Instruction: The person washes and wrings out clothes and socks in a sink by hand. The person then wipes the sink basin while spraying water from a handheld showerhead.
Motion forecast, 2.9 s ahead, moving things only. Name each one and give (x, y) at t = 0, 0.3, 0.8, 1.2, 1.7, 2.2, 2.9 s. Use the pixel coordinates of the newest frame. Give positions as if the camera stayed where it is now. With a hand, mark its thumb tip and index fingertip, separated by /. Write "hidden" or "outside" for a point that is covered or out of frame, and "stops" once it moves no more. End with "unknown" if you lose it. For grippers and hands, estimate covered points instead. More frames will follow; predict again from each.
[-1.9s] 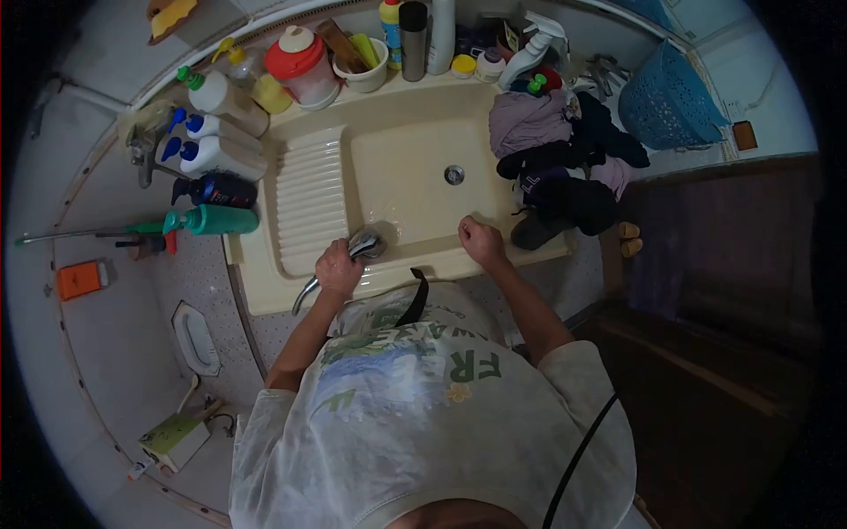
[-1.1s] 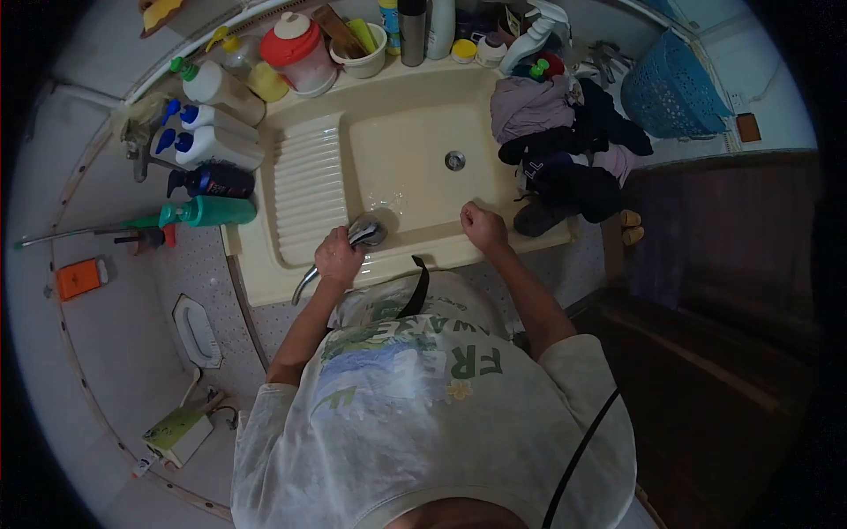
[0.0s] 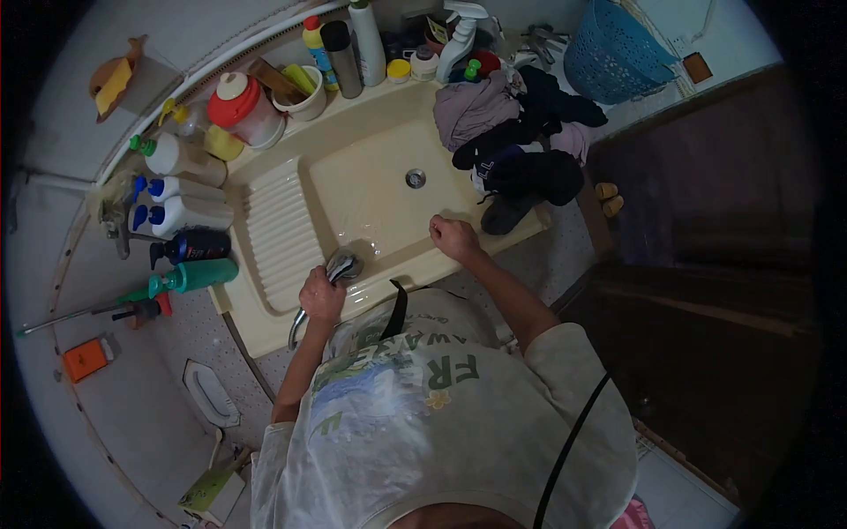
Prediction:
mauve garment: (472, 108) (472, 108) (472, 108) (472, 108) (472, 108) (472, 108) (506, 121)
black garment with purple band: (533, 175) (533, 175) (533, 175) (533, 175) (518, 171) (507, 178) (507, 178)
left hand: (333, 282)/(326, 274) (334, 283)/(326, 275) (334, 283)/(326, 276) (334, 282)/(325, 274) (333, 282)/(324, 273) (334, 282)/(324, 271) (350, 252)/(341, 239)

